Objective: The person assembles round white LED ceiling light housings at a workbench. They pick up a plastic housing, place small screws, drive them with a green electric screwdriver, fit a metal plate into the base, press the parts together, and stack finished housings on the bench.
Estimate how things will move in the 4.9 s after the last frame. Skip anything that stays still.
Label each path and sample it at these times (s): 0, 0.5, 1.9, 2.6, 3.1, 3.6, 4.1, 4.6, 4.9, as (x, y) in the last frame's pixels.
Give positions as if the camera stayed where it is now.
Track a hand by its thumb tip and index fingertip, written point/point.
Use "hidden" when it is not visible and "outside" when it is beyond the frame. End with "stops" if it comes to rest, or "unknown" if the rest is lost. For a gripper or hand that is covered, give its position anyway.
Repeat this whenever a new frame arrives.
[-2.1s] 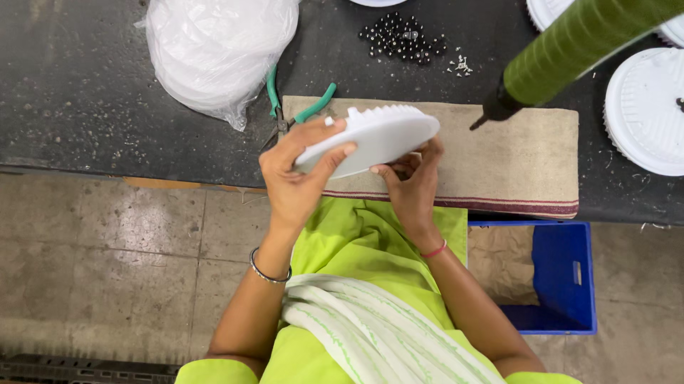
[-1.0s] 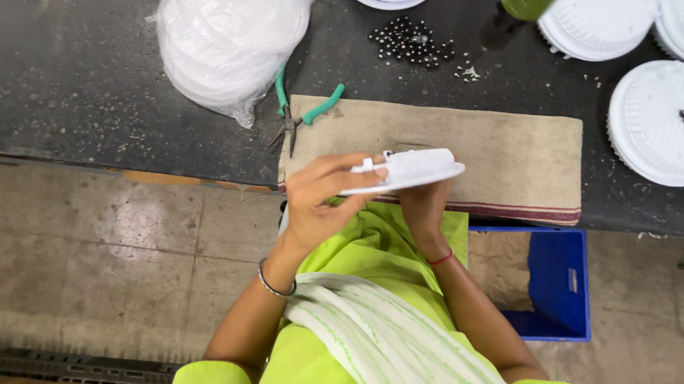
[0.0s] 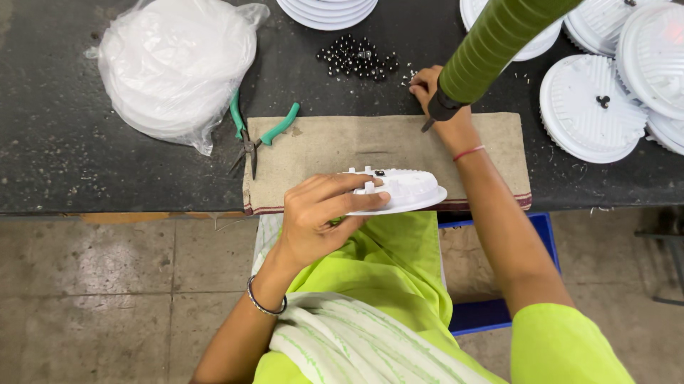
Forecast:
round white light housing: (385, 192) (383, 192) (379, 184) (375, 180) (371, 182) (387, 190) (374, 194) (365, 153) (373, 196)
green electric screwdriver: (494, 45) (494, 45) (506, 5) (546, 153) (540, 153) (572, 158) (511, 43) stops
small silver screw: hidden hidden (385, 187) (375, 186) (380, 186) (393, 197) (372, 201) hidden hidden
left hand: (362, 212)/(379, 197) (363, 209)/(369, 185) (366, 199)/(368, 173) (359, 197)/(367, 175) (369, 194)/(354, 150) (376, 208)/(373, 156) (352, 212)/(353, 184) (322, 172)/(283, 134) (368, 217)/(374, 190)
right hand: (413, 87)/(415, 84) (458, 137)/(458, 131) outside/(483, 3) (601, 131)/(529, 163) (551, 126)/(517, 167) (516, 146)/(515, 181) (533, 130)/(516, 82) (392, 184)/(397, 160) (405, 199)/(390, 175)

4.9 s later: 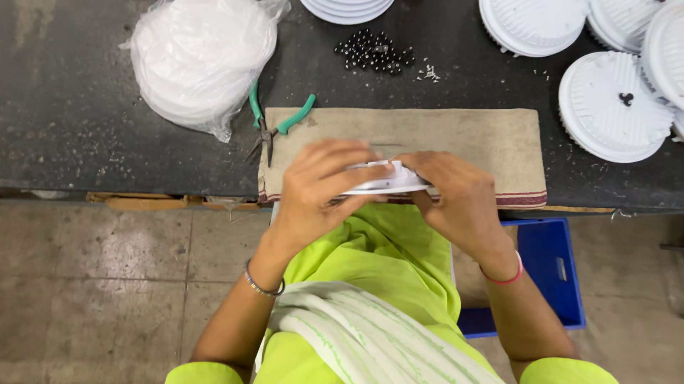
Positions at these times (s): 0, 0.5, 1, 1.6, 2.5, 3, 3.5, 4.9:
green electric screwdriver: (525, 27) (525, 27) (482, 56) (494, 43) (461, 23) (461, 23) (461, 23) outside
small silver screw: hidden hidden hidden hidden hidden hidden (417, 176) (379, 180)
left hand: (376, 198)/(384, 169) (349, 205)/(377, 191) (345, 208)/(370, 192) (348, 202)/(367, 188) (363, 200)/(377, 181) (351, 206)/(372, 189) (364, 201)/(377, 180) (357, 195)/(368, 160)
right hand: (415, 184)/(400, 158) (485, 103)/(555, 39) (445, 67)/(474, 35) (468, 49)/(492, 16) (447, 80)/(454, 77) (438, 78)/(438, 73) (432, 184)/(430, 169) outside

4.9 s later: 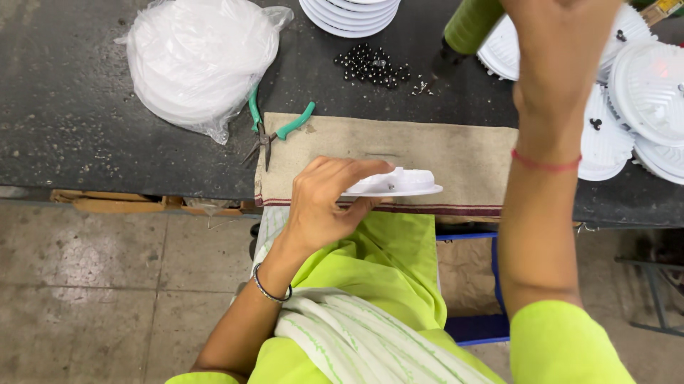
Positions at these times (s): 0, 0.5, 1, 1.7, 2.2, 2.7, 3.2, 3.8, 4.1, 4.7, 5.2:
round white light housing: (387, 183) (381, 177) (377, 177) (378, 166) (379, 187) (389, 196) (419, 195) (498, 165) (581, 50) (588, 37) (578, 41)
green electric screwdriver: (478, 19) (552, 126) (540, 137) (543, 114) (555, 72) (486, 44) outside stops
small silver screw: (391, 187) (384, 179) (381, 179) (392, 173) (385, 190) (352, 195) (366, 195) hidden hidden hidden hidden
left hand: (368, 201)/(384, 167) (362, 195)/(381, 168) (360, 196)/(378, 169) (381, 182)/(369, 131) (368, 202)/(375, 168) (356, 207)/(355, 179) (375, 207)/(376, 177) (446, 170)/(439, 143) (411, 178)/(410, 155) (311, 171)/(311, 155) (295, 154)/(295, 140)
right hand: outside (553, 79)/(537, 98) (558, 96)/(529, 120) (561, 84)/(531, 117) (557, 33)/(532, 83) (474, 11)/(471, 16) (473, 138)/(440, 147) (508, 203)/(501, 181) (581, 99)/(570, 89) (602, 75)/(590, 73) (571, 115)/(577, 101)

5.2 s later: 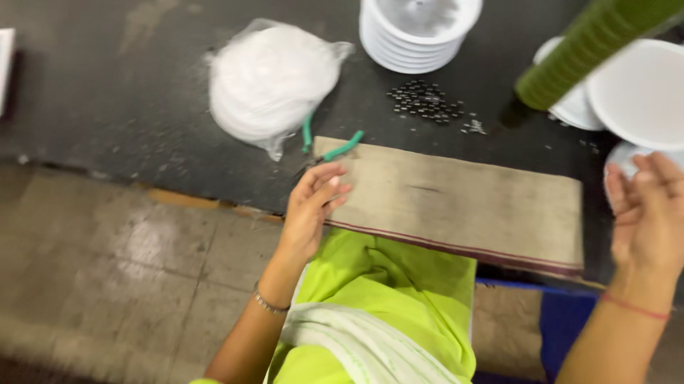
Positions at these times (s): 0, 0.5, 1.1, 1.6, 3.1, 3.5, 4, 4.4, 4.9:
round white light housing: (421, 9) (421, 9) outside (370, 71) (416, 191) stops
green electric screwdriver: (593, 45) (593, 45) (593, 45) (593, 45) (593, 45) (554, 112) (619, 175) (603, 189) (504, 133)
left hand: (334, 181)/(337, 168) (369, 81)/(365, 58) outside (314, 50)/(327, 58) (411, 244)/(391, 168) (387, 143)/(389, 134) (400, 100)/(396, 99) unknown
right hand: (640, 177)/(650, 162) (471, 177)/(466, 170) (476, 178)/(471, 172) (472, 180)/(467, 174) (513, 180)/(563, 110) (543, 66)/(557, 66) (567, 162)/(589, 169) (569, 164)/(583, 163) (465, 120)/(465, 130)

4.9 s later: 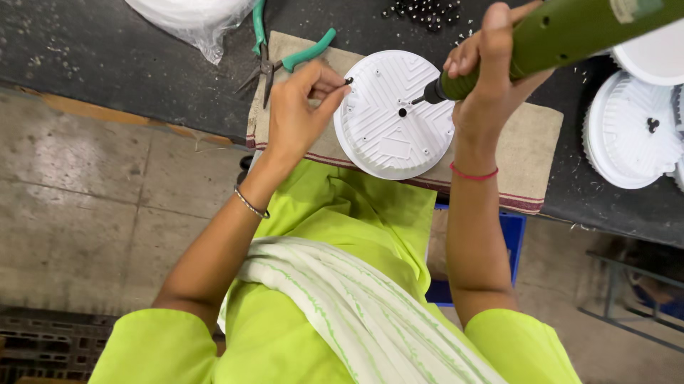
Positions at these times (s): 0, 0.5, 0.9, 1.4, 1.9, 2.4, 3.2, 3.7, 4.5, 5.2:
green electric screwdriver: (556, 41) (539, 38) (547, 26) (532, 32) (468, 48) (527, 37) (623, 131) (620, 119) (581, 24) (565, 26)
small black plastic clip: (348, 81) (343, 82) (342, 80) (341, 82) (342, 81) (340, 84) (384, 93) (411, 99) (408, 98) (404, 95)
left hand: (346, 90)/(337, 82) (340, 91)/(333, 86) (339, 86)/(331, 83) (338, 91)/(330, 86) (337, 88)/(329, 84) (338, 90)/(332, 87) (401, 100)/(404, 97) (388, 110)/(407, 96) (377, 119)/(403, 96) (376, 118)/(398, 95)
right hand: (497, 17)/(491, 34) (481, 13)/(484, 30) outside/(487, 12) (470, 8)/(475, 24) (468, 6)/(485, 4) (491, 9)/(494, 13) (624, 93)/(610, 115) (602, 80)/(594, 100) outside/(515, 12) (483, 5)/(484, 21)

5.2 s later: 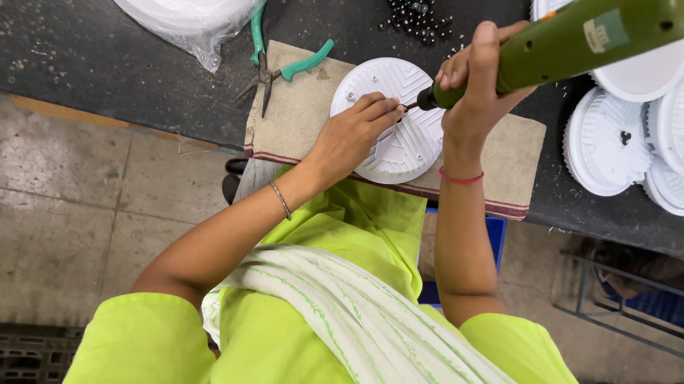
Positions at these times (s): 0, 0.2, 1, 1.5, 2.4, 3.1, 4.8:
round white light housing: (390, 121) (390, 121) (390, 121) (390, 121) (361, 153) (370, 158) (407, 125)
green electric screwdriver: (556, 51) (549, 47) (554, 47) (541, 29) (639, 55) stops
small black plastic clip: (404, 109) (403, 109) (399, 107) (399, 107) (378, 143) hidden hidden
left hand: (376, 130)/(398, 109) (376, 129)/(398, 108) (374, 113)/(363, 67) (369, 110)/(362, 62) (328, 190)/(340, 181) (330, 212)/(348, 202) outside
right hand: (487, 32)/(487, 46) (481, 30)/(481, 45) (485, 29)/(483, 47) (459, 18)/(463, 38) (489, 105)/(467, 106) (446, 137)/(425, 132) (500, 127)/(487, 131)

